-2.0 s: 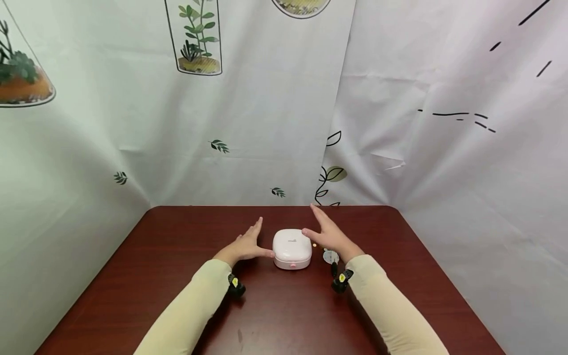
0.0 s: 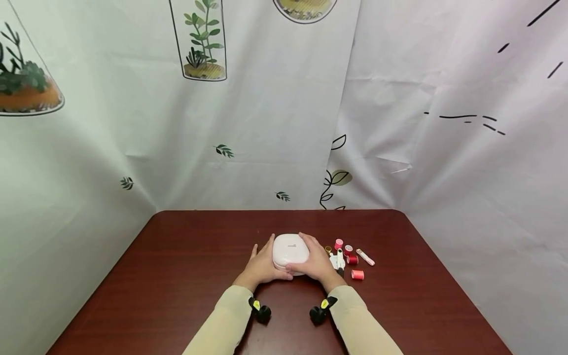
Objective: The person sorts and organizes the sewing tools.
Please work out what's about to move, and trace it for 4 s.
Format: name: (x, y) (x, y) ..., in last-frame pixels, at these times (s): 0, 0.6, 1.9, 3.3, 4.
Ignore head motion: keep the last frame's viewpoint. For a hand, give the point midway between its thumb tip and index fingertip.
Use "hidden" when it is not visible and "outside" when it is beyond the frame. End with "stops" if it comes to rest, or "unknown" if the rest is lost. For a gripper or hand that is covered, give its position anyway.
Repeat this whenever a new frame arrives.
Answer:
right hand: (289, 250) (289, 246) (295, 208) (303, 198) (312, 206)

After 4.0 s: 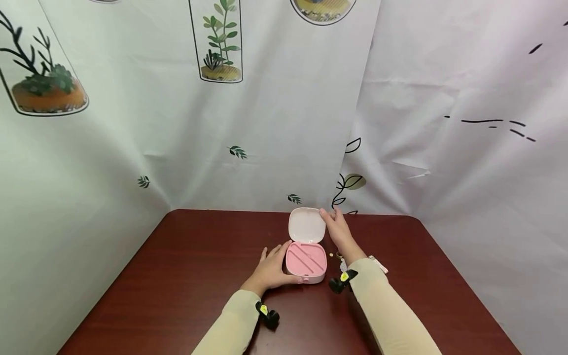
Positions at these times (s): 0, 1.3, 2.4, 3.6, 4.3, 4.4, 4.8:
pink divider tray: (305, 259) (305, 259) (305, 261) (280, 243) (263, 245) stops
left hand: (294, 263) (284, 257) (298, 267) (274, 249) (255, 251) stops
right hand: (325, 210) (302, 263) (302, 265) stops

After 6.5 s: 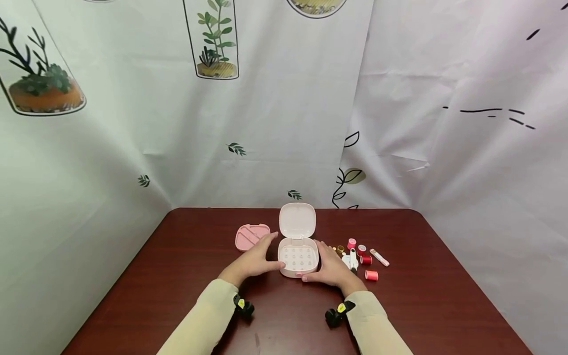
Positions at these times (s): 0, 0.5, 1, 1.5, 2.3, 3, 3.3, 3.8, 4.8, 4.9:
bright pink thread spool: (351, 244) (351, 244) (351, 244) (351, 244) (352, 243) (344, 239) (331, 238) (308, 239) (288, 249) (288, 249)
left hand: (276, 251) (284, 258) stops
right hand: (301, 261) (300, 261) (301, 261) (316, 242) (350, 243) (342, 240) (329, 238) (305, 240) (286, 250) (285, 250)

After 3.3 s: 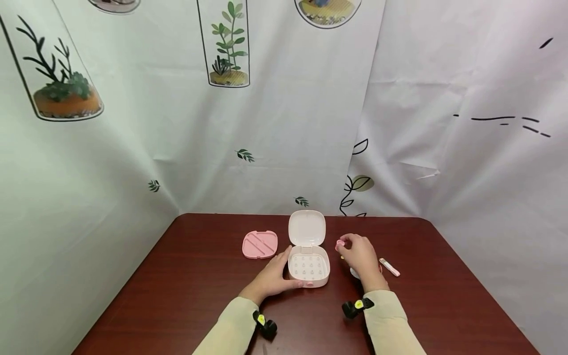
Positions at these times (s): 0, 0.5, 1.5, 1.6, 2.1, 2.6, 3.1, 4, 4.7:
bright pink thread spool: (340, 245) (317, 246) (297, 256) stops
right hand: (338, 245) (313, 247) (294, 257) (293, 256) (293, 256) (292, 255) (292, 256) (306, 244) (362, 249)

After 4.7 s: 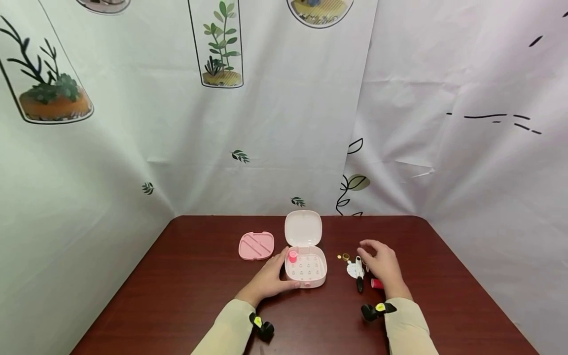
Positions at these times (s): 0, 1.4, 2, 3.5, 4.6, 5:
dark red thread spool: hidden (350, 246) (318, 248) (301, 256) stops
right hand: (358, 248) (348, 248) (315, 249) (297, 256) (340, 248) (366, 260)

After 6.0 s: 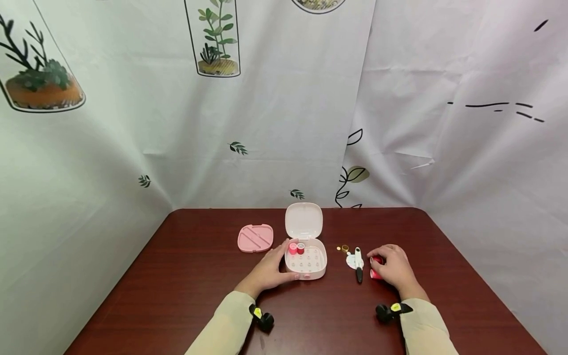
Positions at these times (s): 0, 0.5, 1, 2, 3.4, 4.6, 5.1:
red thread spool: (375, 259) (375, 253) (362, 245) (314, 246) (308, 248) stops
right hand: (369, 262) (369, 254) (360, 245) (312, 246) (306, 249) (364, 257) (371, 274)

